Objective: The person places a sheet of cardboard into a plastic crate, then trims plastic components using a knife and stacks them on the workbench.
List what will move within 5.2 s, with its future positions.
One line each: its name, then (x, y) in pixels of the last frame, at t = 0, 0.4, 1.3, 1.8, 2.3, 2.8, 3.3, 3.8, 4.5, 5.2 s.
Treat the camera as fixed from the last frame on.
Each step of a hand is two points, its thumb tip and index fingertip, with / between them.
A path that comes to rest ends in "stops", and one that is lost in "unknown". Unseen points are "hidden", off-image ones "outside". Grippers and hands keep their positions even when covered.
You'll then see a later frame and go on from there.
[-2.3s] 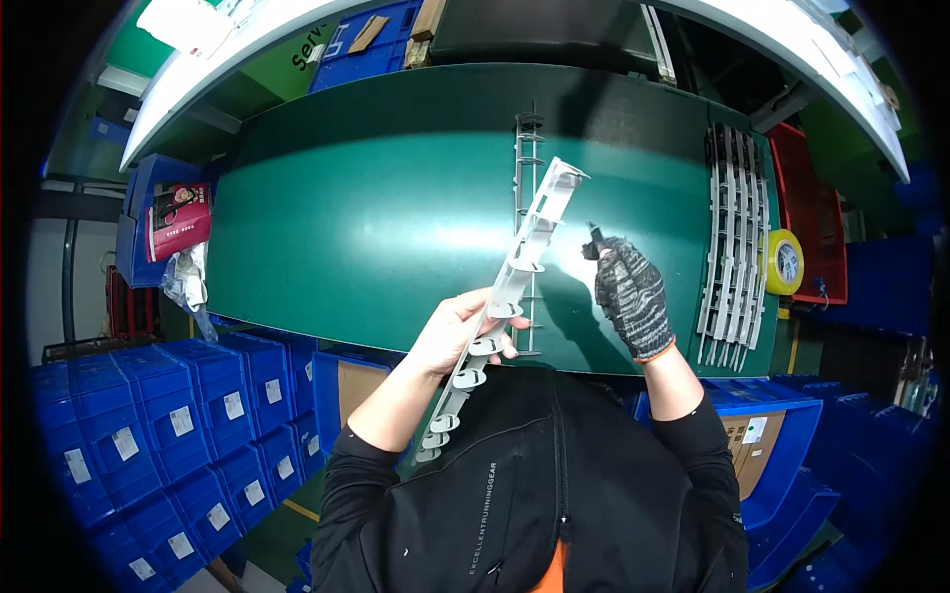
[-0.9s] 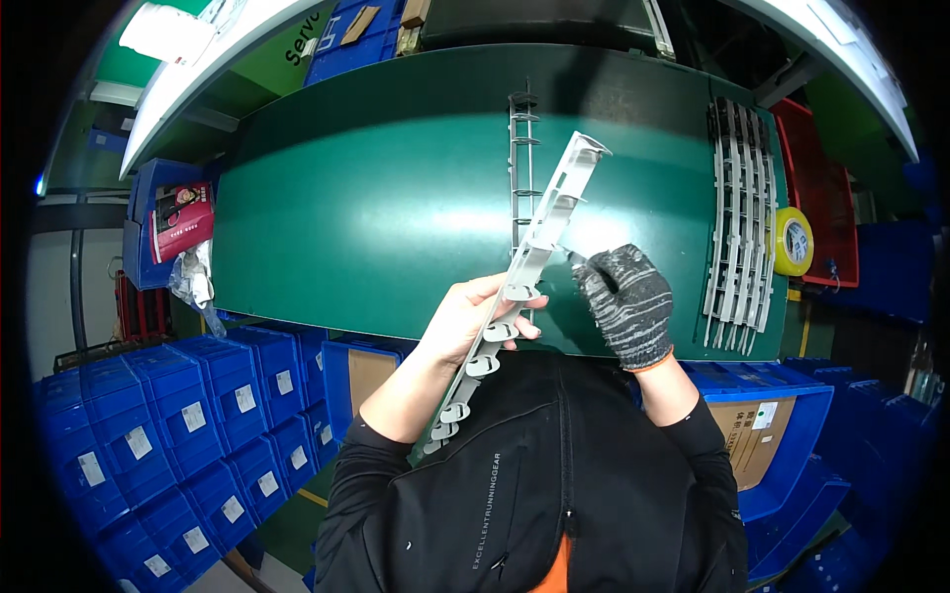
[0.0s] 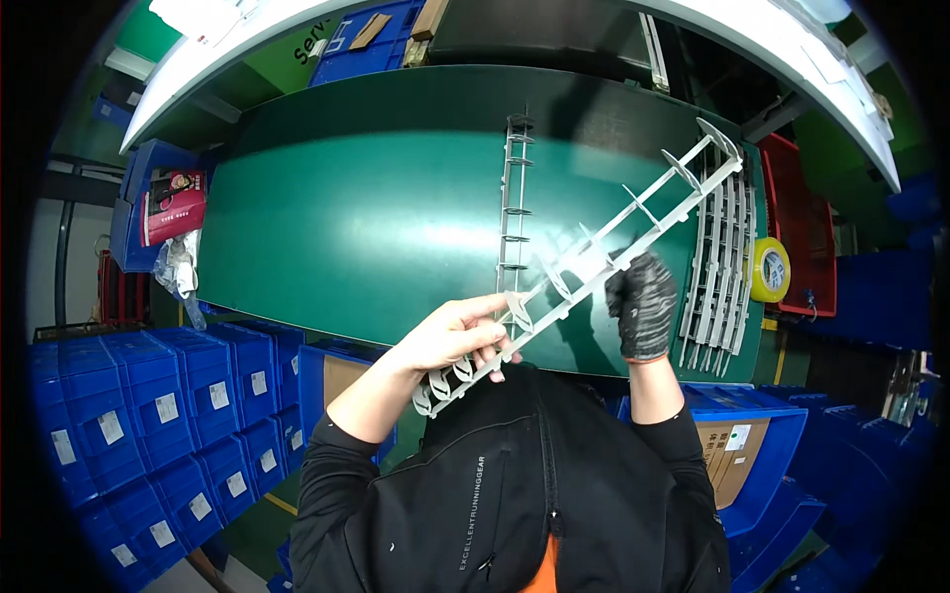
long gray finned plastic component: (572, 285) (584, 293) (540, 261) (582, 243) (592, 200) (569, 196) (559, 244) (569, 212) (479, 206) (449, 212)
long gray finned plastic component: (512, 230) (512, 230) (512, 230) (512, 230) (512, 230) (512, 230) (512, 230) (512, 230) (512, 230) (505, 205)
small trimming knife: (615, 267) (607, 273) (560, 267) (573, 265) (618, 240) (539, 284) (606, 257) (562, 253) (506, 249) (542, 267)
left hand: (500, 327)/(523, 298) (508, 339)/(537, 314) (520, 324)/(512, 317) (539, 317)/(531, 303) (503, 287)/(514, 291) (506, 276)/(514, 285) (507, 282)/(509, 294) (521, 291)/(528, 268) (420, 243)/(458, 248) (405, 228)/(407, 217)
right hand: (645, 254)/(621, 264) (607, 280)/(598, 274) (576, 283)/(573, 289) (562, 284)/(564, 271) (606, 249)/(598, 246) (548, 294)/(547, 294) (596, 266)/(585, 275) (575, 227)/(567, 234) (507, 259)/(510, 258) (532, 278)/(538, 261)

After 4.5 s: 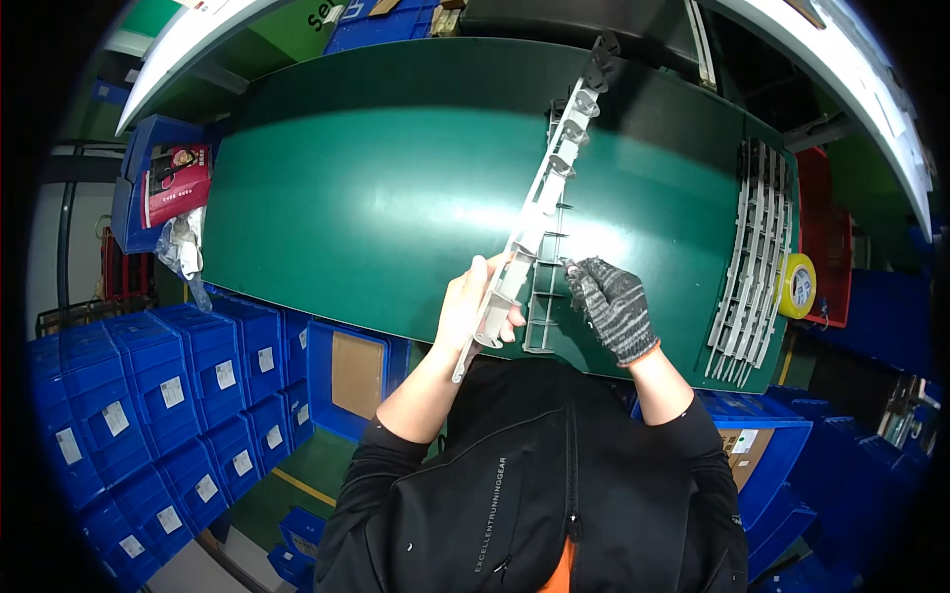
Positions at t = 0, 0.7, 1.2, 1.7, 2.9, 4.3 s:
long gray finned plastic component: (537, 211) (497, 208) stops
long gray finned plastic component: (552, 233) (570, 222) (418, 340) (536, 369) (513, 396) (557, 319)
small trimming knife: (570, 265) (617, 298) (657, 329) (618, 346) (609, 333) (656, 266)
left hand: (473, 255)/(512, 258) (449, 230)/(449, 215) (243, 216)/(314, 192) (614, 307)/(611, 309) (590, 315)/(584, 313) (576, 287)/(597, 331)
right hand: (571, 279)/(572, 275) (592, 297)/(599, 278) (657, 348)/(641, 339) (624, 366)/(624, 353) (610, 342)/(612, 348) (650, 287)/(648, 273)

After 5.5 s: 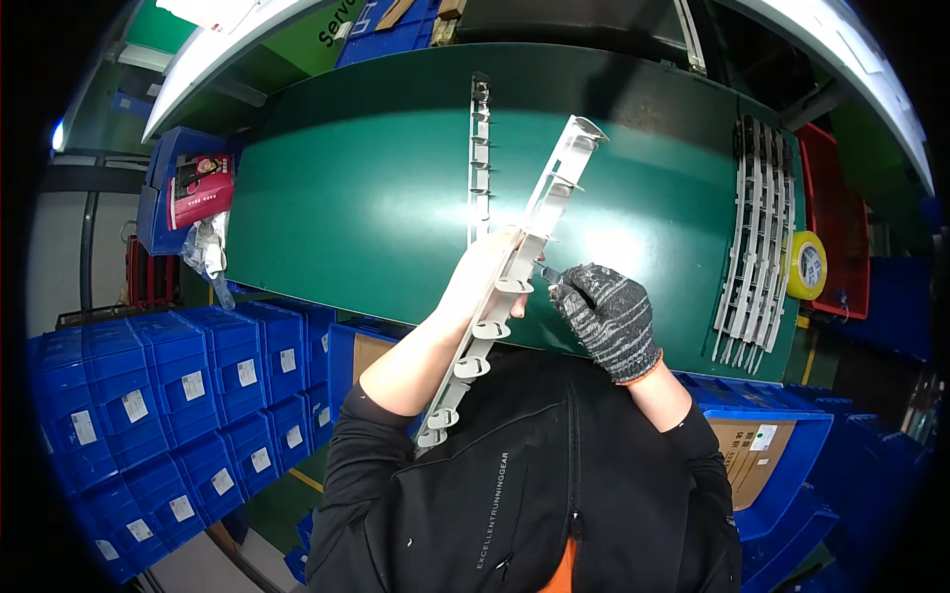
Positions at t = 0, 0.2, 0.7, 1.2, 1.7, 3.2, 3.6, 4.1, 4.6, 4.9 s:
long gray finned plastic component: (514, 270) (513, 271) (537, 255) (533, 256) (585, 259) (624, 196) (623, 191) (598, 203) (662, 231) (677, 238)
small trimming knife: (551, 276) (563, 266) (593, 239) (589, 278) hidden (601, 271) (596, 262) (626, 249) (663, 275) (673, 265)
left hand: (514, 226)/(534, 254) (515, 228)/(535, 254) (538, 243)/(530, 261) (544, 246)/(523, 263) (541, 265)/(549, 257) (552, 247)/(552, 280) (565, 261)/(572, 277) (578, 282)/(567, 283) (603, 312)/(605, 288) (475, 254)/(462, 243)
right hand: (561, 294)/(566, 288) (571, 288)/(575, 284) (612, 255)/(599, 260) (599, 278)/(586, 288) (690, 216)/(680, 214) (615, 290)/(611, 286) (608, 282)/(610, 278) (614, 268)/(613, 259) (656, 287)/(665, 273) (668, 282)/(680, 270)

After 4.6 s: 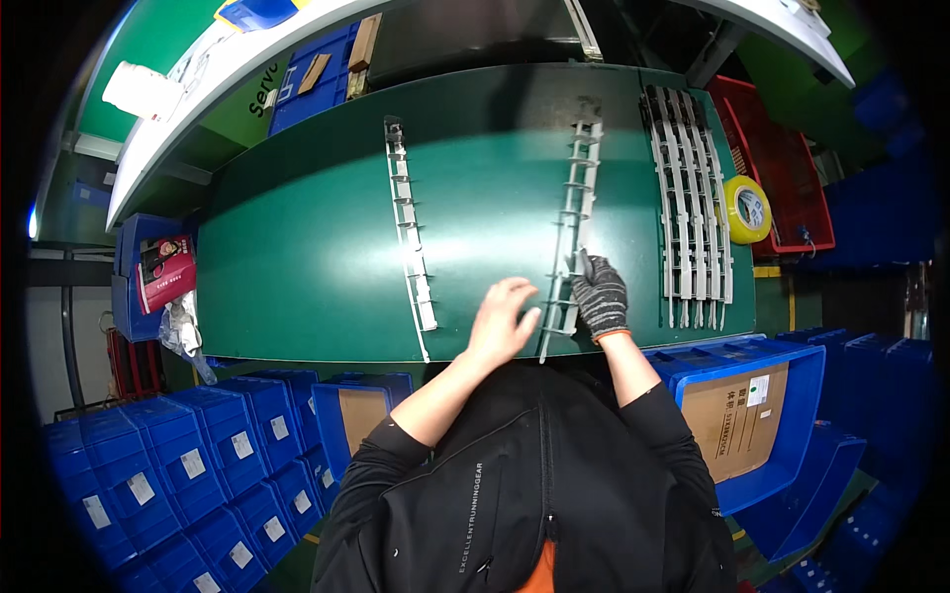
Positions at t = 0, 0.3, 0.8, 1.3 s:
long gray finned plastic component: (407, 227) (401, 234) (235, 311) (353, 245)
long gray finned plastic component: (574, 222) (594, 226) (373, 402) (481, 220)
small trimming knife: (586, 264) (596, 252) (547, 254) (497, 257)
left hand: (529, 311)/(525, 289) (408, 286)/(395, 279) (283, 355)/(273, 346) (357, 307)/(346, 281)
right hand: (581, 276)/(588, 261) (593, 269)/(606, 255) (399, 380)/(402, 374) (495, 271)/(509, 259)

